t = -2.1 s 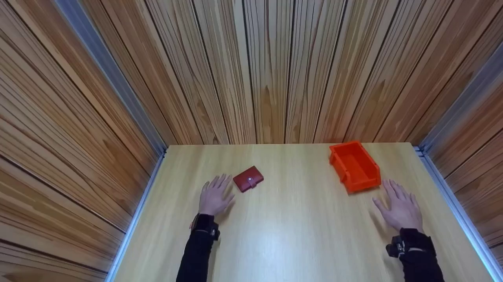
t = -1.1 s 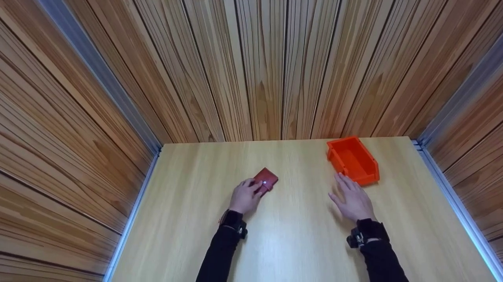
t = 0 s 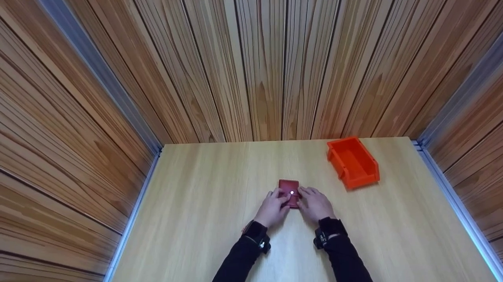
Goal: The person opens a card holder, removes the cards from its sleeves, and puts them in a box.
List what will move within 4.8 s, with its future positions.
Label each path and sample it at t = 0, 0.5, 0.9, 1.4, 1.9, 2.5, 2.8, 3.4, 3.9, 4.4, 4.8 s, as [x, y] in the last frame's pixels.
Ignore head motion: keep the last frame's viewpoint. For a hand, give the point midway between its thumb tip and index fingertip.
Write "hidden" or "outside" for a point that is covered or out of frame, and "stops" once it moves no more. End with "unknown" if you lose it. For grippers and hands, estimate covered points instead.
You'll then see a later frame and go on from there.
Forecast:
left hand: [293, 200] [288, 196] [287, 192] [300, 189] [300, 188] [300, 188] [300, 188] [299, 190] [294, 191] [292, 191] [288, 194]
right hand: [302, 196] [302, 197] [303, 196] [306, 197] [303, 193] [306, 192] [304, 192] [305, 193] [318, 196] stops

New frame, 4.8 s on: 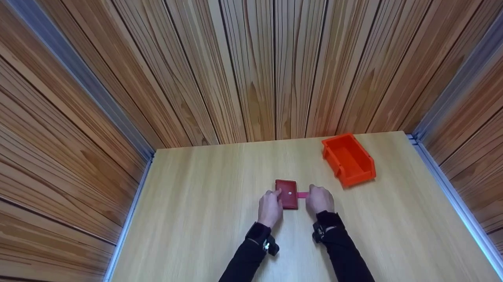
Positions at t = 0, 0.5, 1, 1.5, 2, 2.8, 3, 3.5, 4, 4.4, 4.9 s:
red leather card holder: [287, 194] [286, 194] [286, 194] [285, 192] [285, 192] [282, 195] [277, 195] stops
left hand: [284, 195] [284, 196] [285, 196] [293, 198] [289, 195] [272, 192] [266, 193] [260, 193] stops
right hand: [315, 194] [316, 195] [317, 195] [316, 195] [316, 194] [316, 194] [317, 195] [316, 195] [316, 195] [313, 188] [292, 195]

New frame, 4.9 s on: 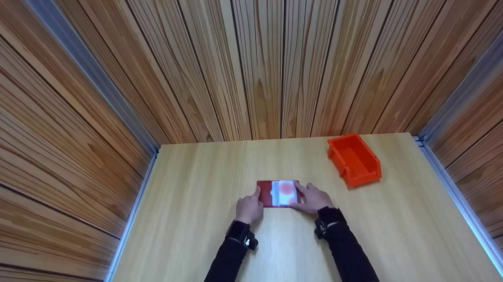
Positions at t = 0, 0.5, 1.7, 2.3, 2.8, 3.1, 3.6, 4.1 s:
white card with red spot: [286, 193] [286, 193] [287, 192] [285, 192] [273, 191] [262, 191] [258, 188] [265, 186]
left hand: [263, 194] [264, 192] [284, 192] [282, 192] [270, 191] [259, 190] [255, 189] [262, 186]

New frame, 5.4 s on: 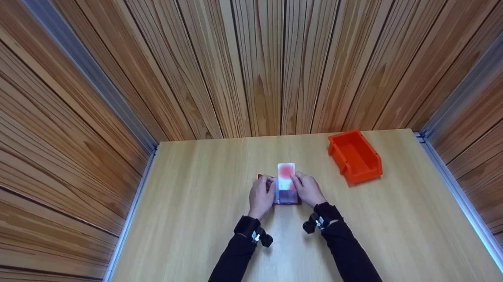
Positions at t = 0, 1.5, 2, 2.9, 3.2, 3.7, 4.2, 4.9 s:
white card with red spot: [286, 176] [368, 152] [364, 168] [360, 169] stops
left hand: [278, 183] [273, 192] stops
right hand: [297, 180] [372, 161] [367, 174] [362, 175] [361, 175] [363, 171] [307, 180] [295, 189]

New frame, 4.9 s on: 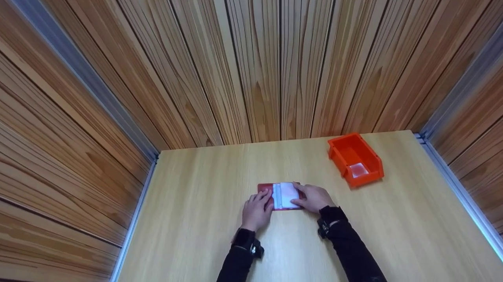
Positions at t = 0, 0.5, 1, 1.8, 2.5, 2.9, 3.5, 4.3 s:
left hand: [275, 198] [275, 198] [274, 198] [269, 192] [272, 199] [272, 200] [272, 200] [286, 197]
right hand: [296, 193] [299, 197] [300, 196] [278, 203] [284, 197] [296, 197] stops

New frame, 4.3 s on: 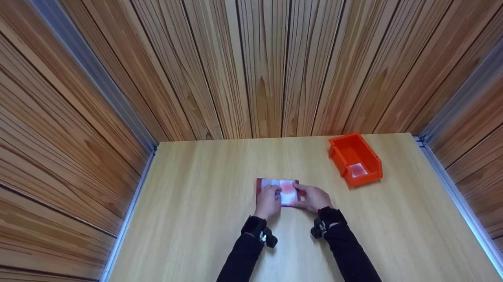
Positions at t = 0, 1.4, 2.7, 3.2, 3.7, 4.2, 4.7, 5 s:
white card with red spot: [288, 192] [288, 192] [267, 191] [266, 189] [276, 182] [286, 178] [290, 178] [301, 170]
left hand: [284, 194] [286, 192] [264, 192] [263, 190] [273, 184] [282, 181] [277, 183] [273, 190]
right hand: [297, 194] [297, 195] [297, 194] [296, 194] [299, 184] [296, 181] [300, 180] [312, 172]

